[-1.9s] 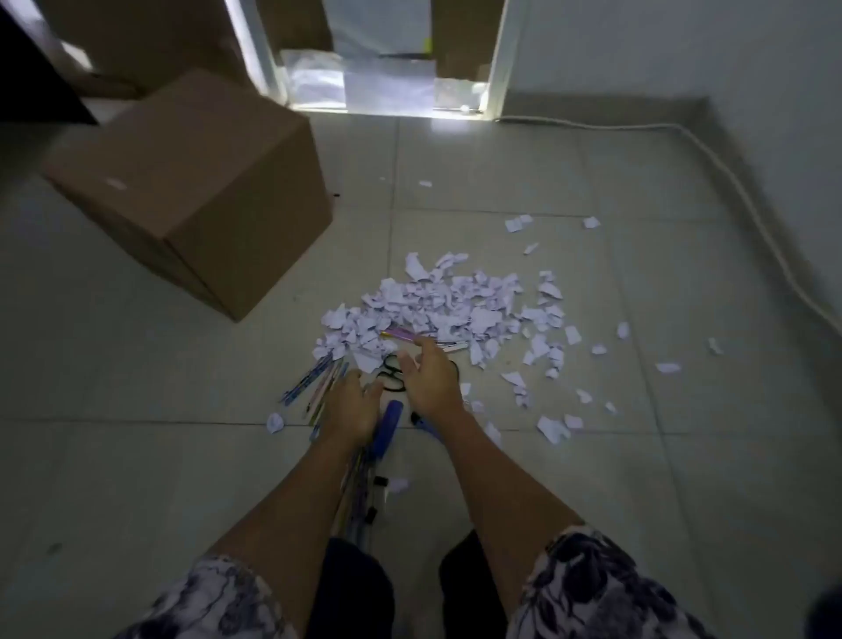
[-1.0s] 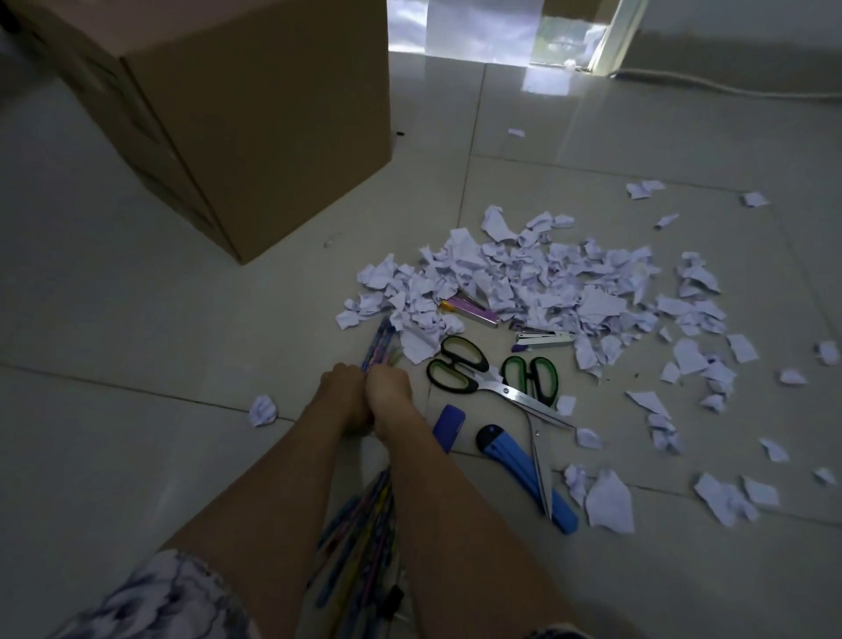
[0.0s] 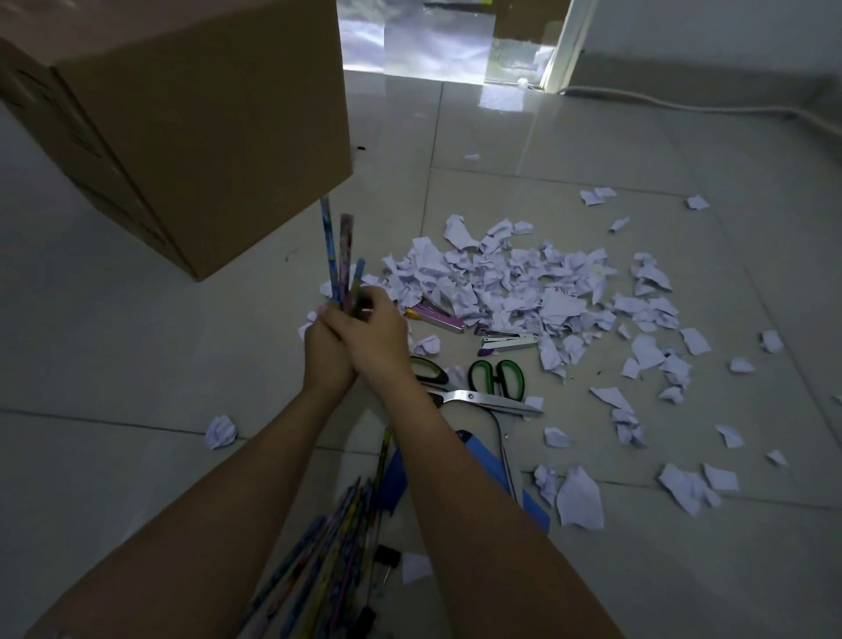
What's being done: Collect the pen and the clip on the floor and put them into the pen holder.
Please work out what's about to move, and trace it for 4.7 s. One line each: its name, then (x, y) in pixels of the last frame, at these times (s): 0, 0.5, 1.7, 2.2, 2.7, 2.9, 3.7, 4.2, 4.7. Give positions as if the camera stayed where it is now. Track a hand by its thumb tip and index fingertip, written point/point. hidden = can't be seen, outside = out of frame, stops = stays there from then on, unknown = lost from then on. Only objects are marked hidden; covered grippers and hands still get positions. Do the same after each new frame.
bunch of colorful pencils: (341, 287) (319, 376) (312, 502) (312, 508) (302, 516) (283, 508) (278, 392) (303, 427) (282, 427)
left hand: (350, 316)/(358, 310) (330, 404)/(331, 403) (343, 488)/(331, 501) (329, 487)/(324, 494) (301, 496)/(311, 500) (279, 484)/(281, 496) (296, 424)/(290, 399) (300, 454)/(324, 458) (284, 451)/(287, 426)
right hand: (325, 307)/(342, 300) (387, 362)/(389, 401) (326, 547)/(310, 519) (343, 491)/(340, 497) (310, 470)/(303, 496) (310, 478)/(300, 494) (260, 452)/(286, 394) (250, 466)/(269, 434) (217, 472)/(240, 436)

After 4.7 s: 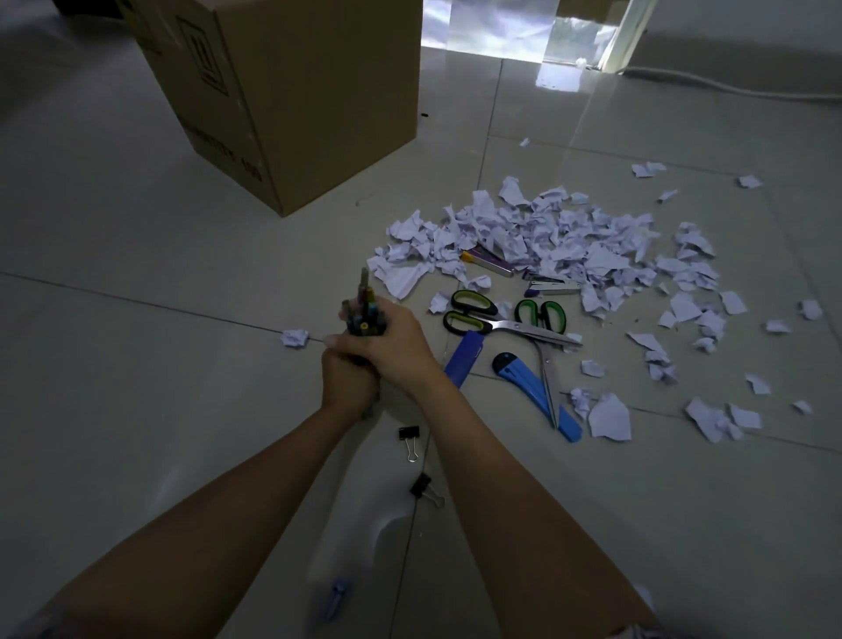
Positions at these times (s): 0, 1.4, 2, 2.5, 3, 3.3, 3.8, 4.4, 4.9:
bunch of colorful pencils: (364, 320) (330, 533) (443, 263) hidden hidden hidden hidden hidden hidden
black binder clips: (416, 464) hidden (580, 193) hidden hidden hidden hidden hidden hidden
small light blue clip: (335, 601) (355, 569) (493, 255) hidden hidden hidden hidden hidden hidden
left hand: (367, 337)/(367, 322) (361, 564)/(343, 544) (491, 252)/(477, 262) unknown
right hand: (326, 332)/(340, 313) (393, 452)/(410, 462) (517, 257)/(512, 258) unknown

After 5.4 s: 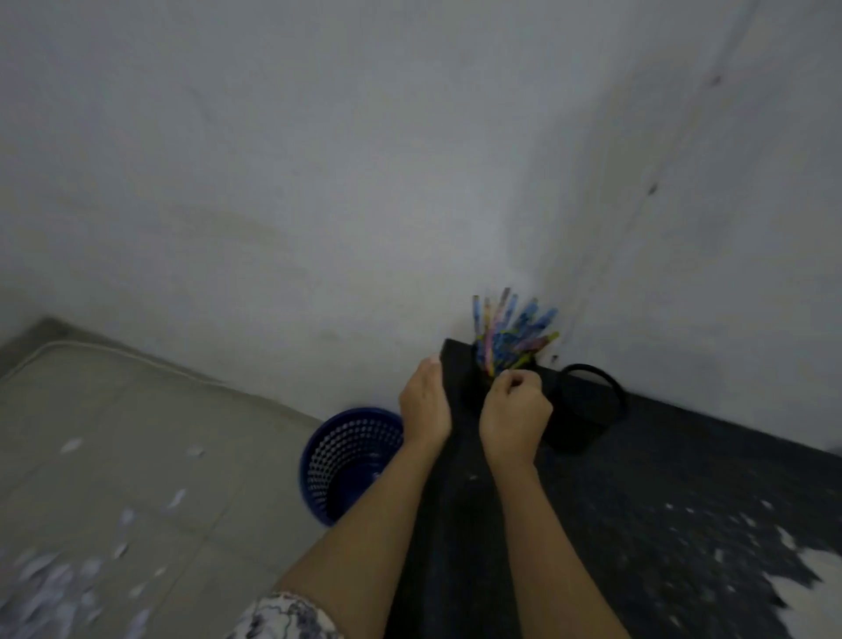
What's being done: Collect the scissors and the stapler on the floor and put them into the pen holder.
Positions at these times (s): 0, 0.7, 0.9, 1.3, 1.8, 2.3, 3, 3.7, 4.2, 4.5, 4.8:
left hand: (433, 360)/(456, 366) outside outside outside outside outside outside outside outside outside outside
right hand: (515, 368)/(511, 374) outside outside outside outside outside outside outside outside outside outside

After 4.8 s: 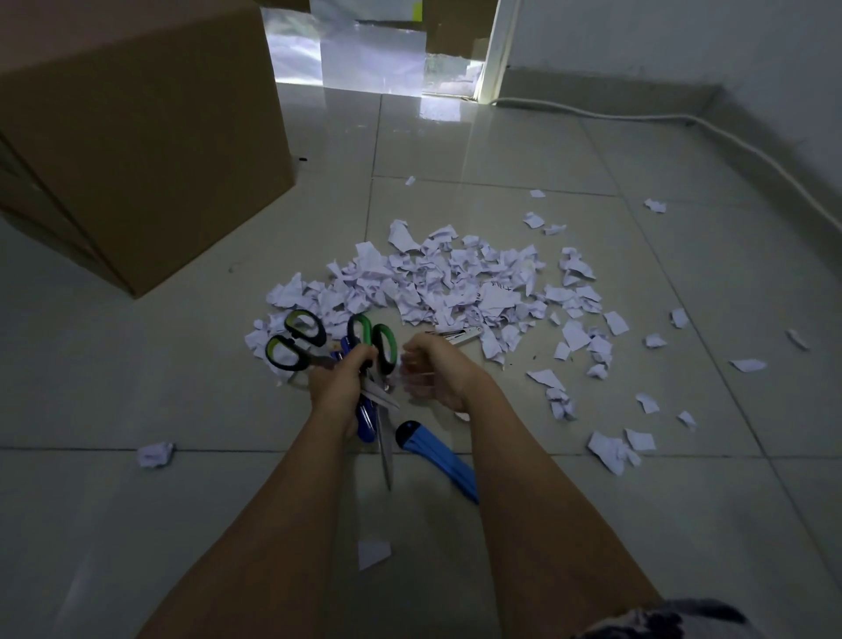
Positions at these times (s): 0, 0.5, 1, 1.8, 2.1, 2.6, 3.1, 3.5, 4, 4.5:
black and lime-handled scissors: (324, 360) (309, 351) (319, 351) (330, 343) (338, 337) outside hidden hidden hidden hidden
black and green-handled scissors: (375, 373) (364, 367) (370, 372) (384, 369) (392, 366) outside hidden hidden hidden hidden
dark blue stapler: (363, 402) (356, 400) (357, 404) (370, 402) (378, 401) (690, 27) hidden hidden hidden hidden
small purple and silver stapler: (459, 336) (459, 336) (439, 344) (451, 342) (451, 342) outside hidden hidden hidden hidden
blue utility knife: (438, 456) (452, 394) (447, 336) (475, 321) (501, 353) outside hidden hidden hidden hidden
left hand: (375, 352)/(370, 359) (363, 346)/(345, 353) (373, 352)/(354, 353) (387, 347)/(372, 351) (400, 341)/(377, 345) outside unknown
right hand: (398, 353)/(403, 362) (424, 386)/(429, 388) (460, 343)/(460, 334) (467, 343)/(485, 338) (466, 343)/(486, 346) outside unknown

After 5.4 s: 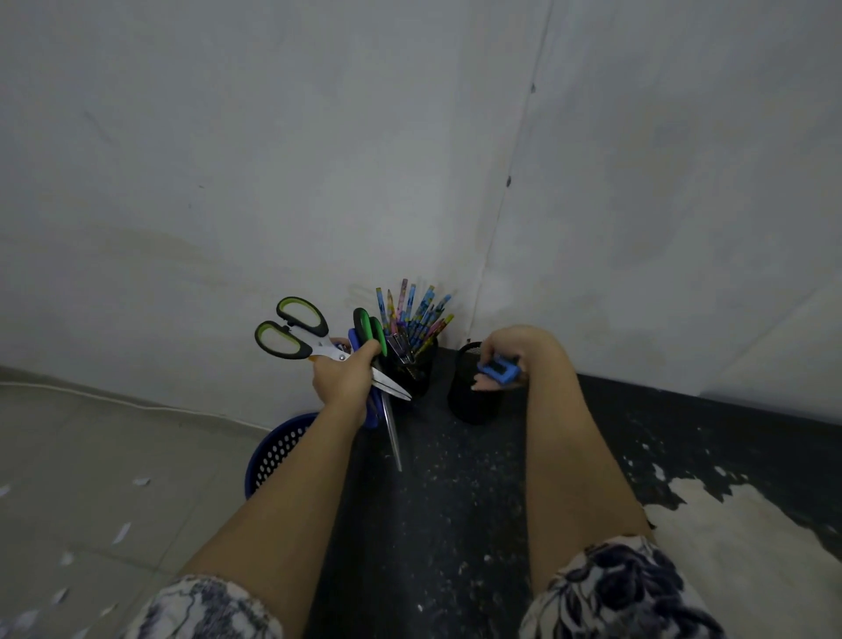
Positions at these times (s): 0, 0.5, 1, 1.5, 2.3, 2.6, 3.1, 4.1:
black and lime-handled scissors: (324, 345) (317, 350) (370, 348) (391, 356) (523, 283) (495, 318) (484, 317) (484, 317)
black and green-handled scissors: (376, 361) (372, 365) (437, 330) (488, 328) (491, 316) stops
dark blue stapler: (368, 397) (359, 403) (391, 401) (408, 404) (411, 397) (421, 391) (437, 358) (496, 346)
small pink and orange stapler: hidden hidden hidden hidden (383, 349) (403, 339) (401, 309) (463, 325)
blue utility knife: (497, 372) (487, 367) (477, 362) (466, 357) stops
left hand: (378, 345)/(352, 346) (374, 351)/(358, 348) (425, 366)/(421, 345) (428, 389)/(419, 372) (439, 367)/(418, 362) (441, 373)/(443, 346) (449, 312)/(393, 268) (479, 333)/(443, 290)
right hand: (486, 369)/(482, 370) (412, 309)/(421, 330) (396, 310)/(433, 290) (446, 331)/(498, 282) (501, 258)/(561, 220) (464, 333)/(502, 289) (437, 337)/(423, 349) (483, 351)/(502, 321)

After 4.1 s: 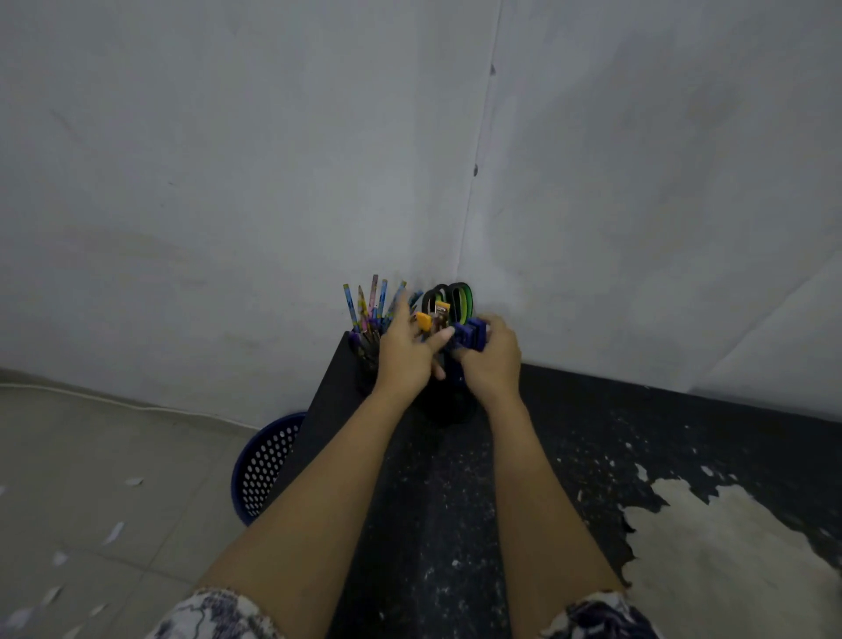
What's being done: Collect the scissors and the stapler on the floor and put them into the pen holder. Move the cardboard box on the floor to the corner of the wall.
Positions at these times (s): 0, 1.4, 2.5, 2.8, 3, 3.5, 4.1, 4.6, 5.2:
dark blue stapler: (467, 343) (468, 359) (468, 359) hidden hidden hidden hidden hidden hidden
small pink and orange stapler: (432, 321) (435, 355) (435, 355) hidden hidden hidden hidden hidden hidden
left hand: (444, 329)/(410, 285) (368, 358)/(358, 367) (166, 485)/(99, 474) outside outside unknown
right hand: (454, 348)/(474, 316) (467, 374)/(465, 372) (239, 461)/(282, 407) outside outside outside outside outside outside

